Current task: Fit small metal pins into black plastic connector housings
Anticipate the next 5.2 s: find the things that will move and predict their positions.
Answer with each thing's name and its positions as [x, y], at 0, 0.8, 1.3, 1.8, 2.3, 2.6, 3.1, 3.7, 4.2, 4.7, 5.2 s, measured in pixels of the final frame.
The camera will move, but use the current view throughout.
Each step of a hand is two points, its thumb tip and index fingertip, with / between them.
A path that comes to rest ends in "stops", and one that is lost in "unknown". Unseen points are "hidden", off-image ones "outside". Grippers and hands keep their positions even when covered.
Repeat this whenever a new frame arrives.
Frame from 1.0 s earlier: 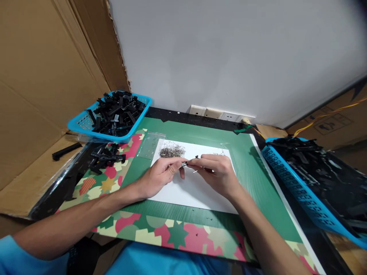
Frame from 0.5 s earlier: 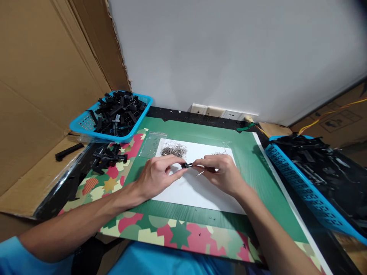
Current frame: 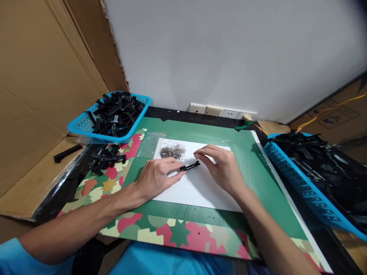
black plastic connector housing: [190, 166] [186, 169] [186, 170] [191, 165] [194, 166] [329, 141] hidden hidden hidden hidden hidden
thin metal rod tool: [197, 166] [193, 155] [190, 155] [204, 148] hidden hidden hidden hidden hidden [130, 118] [117, 97]
left hand: [182, 171]/[185, 167] [182, 172]/[184, 170] [181, 173]/[183, 172] [183, 170]/[185, 166] [185, 169]/[187, 161] [185, 175]/[193, 169] [180, 175]/[193, 174] [137, 120]/[142, 117] [131, 115]/[125, 115] [129, 112]/[126, 112] [130, 99]/[127, 98]
right hand: [198, 154]/[193, 157] [188, 157]/[190, 169] [188, 158]/[192, 172] [200, 151]/[196, 156] [206, 166]/[203, 167] [317, 138]/[313, 140] [337, 139]/[342, 137] [227, 142]/[223, 142] [220, 148]/[218, 152] [223, 172]/[222, 175] [220, 164]/[220, 166]

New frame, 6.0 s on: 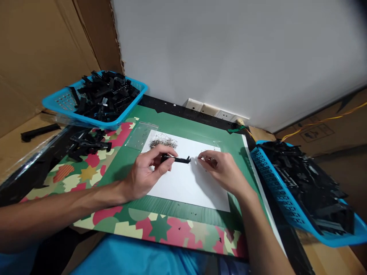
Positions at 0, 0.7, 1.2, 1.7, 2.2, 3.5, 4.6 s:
black plastic connector housing: [179, 160] [182, 154] [181, 153] [178, 151] [177, 150] [179, 160] [180, 170]
left hand: [172, 160]/[175, 156] [172, 155]/[181, 154] [175, 157]/[183, 154] [178, 161]/[185, 160] [177, 160]/[178, 164] [183, 168]/[183, 163] [184, 183]/[178, 179]
right hand: [201, 159]/[198, 161] [195, 162]/[192, 164] [193, 163]/[190, 164] [192, 155]/[192, 157] [180, 162]/[180, 162] [197, 158]/[197, 161] [186, 164]/[185, 170]

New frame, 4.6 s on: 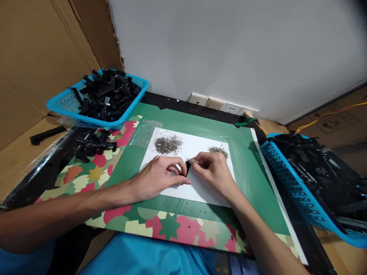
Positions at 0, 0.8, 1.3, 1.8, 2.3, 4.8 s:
left hand: [192, 181]/[186, 176] [192, 182]/[185, 177] [192, 182]/[185, 176] [191, 183]/[186, 176] [189, 183]/[183, 179] [187, 170]/[183, 167]
right hand: [193, 162]/[193, 167] [194, 163]/[193, 170] [206, 151]/[196, 151] [197, 152]/[196, 157] [195, 154]/[194, 164] unknown

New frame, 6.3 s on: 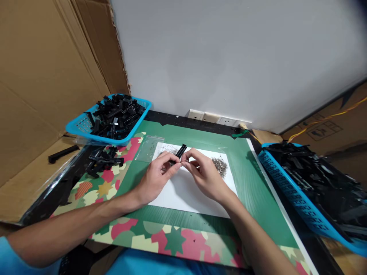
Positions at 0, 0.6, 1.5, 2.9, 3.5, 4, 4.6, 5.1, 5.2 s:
black plastic connector housing: [179, 153] [184, 157] [180, 151] [182, 154] [186, 159] [184, 166] [187, 168] [189, 173] [189, 173]
left hand: [182, 163]/[181, 166] [179, 162]/[176, 168] [177, 164]/[173, 149] [178, 166]/[174, 149] [182, 169]/[178, 155] [179, 162]/[178, 163] [182, 172]/[183, 165] [181, 178]/[183, 174] [181, 178]/[184, 175]
right hand: [185, 162]/[183, 164] [188, 165]/[180, 165] [189, 164]/[182, 165] [184, 167]/[181, 169] [185, 171]/[184, 172] [185, 169]/[184, 167] [191, 168]/[187, 172] [199, 160]/[193, 161] [199, 157]/[196, 160]

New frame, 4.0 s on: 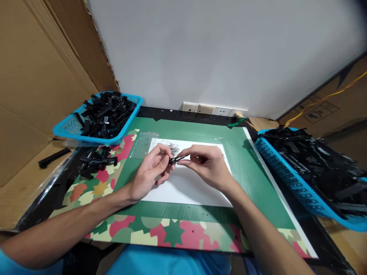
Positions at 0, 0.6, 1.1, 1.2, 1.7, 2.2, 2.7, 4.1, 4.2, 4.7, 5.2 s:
black plastic connector housing: [177, 160] [181, 162] [184, 166] [184, 166] [179, 169] [179, 169] [185, 162] hidden hidden hidden hidden
thin metal rod tool: hidden hidden hidden hidden [186, 150] [184, 154] [203, 141] hidden hidden hidden hidden
left hand: [171, 156]/[171, 158] [176, 166]/[178, 159] [177, 172]/[179, 168] [177, 172]/[179, 168] [176, 173]/[179, 170] [176, 173]/[177, 171] [176, 168]/[178, 163] [168, 158]/[176, 157] [162, 149]/[170, 149] [113, 115]/[109, 116] [110, 110]/[102, 114]
right hand: [178, 162]/[178, 160] [185, 162]/[182, 165] [194, 152]/[188, 154] [193, 149]/[191, 153] [179, 153]/[182, 161] [181, 157]/[184, 169] [199, 146]/[193, 147] [276, 120]/[262, 119] [243, 128]/[234, 124] [218, 146]/[213, 143] [214, 147]/[208, 150]

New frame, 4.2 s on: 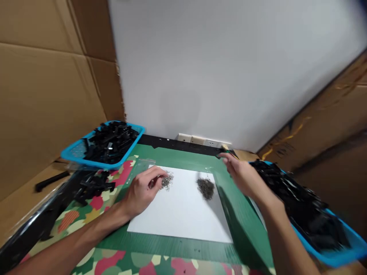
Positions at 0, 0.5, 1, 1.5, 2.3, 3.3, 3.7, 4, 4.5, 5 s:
black plastic connector housing: hidden hidden hidden hidden [170, 184] [167, 186] [165, 188] [167, 189] [169, 195] [172, 193]
thin metal rod tool: hidden hidden hidden hidden [181, 191] [177, 197] [178, 200] [184, 196] stops
left hand: [160, 177]/[167, 176] [118, 141]/[114, 142] [116, 137]/[108, 140] unknown
right hand: [226, 161]/[220, 157] [208, 176]/[203, 172] [204, 176]/[199, 178] [187, 187]/[186, 191] [182, 189]/[180, 180] [180, 196]/[174, 197] [180, 196]/[174, 198] [181, 192]/[178, 193] [179, 190]/[180, 193] [180, 189]/[184, 196]

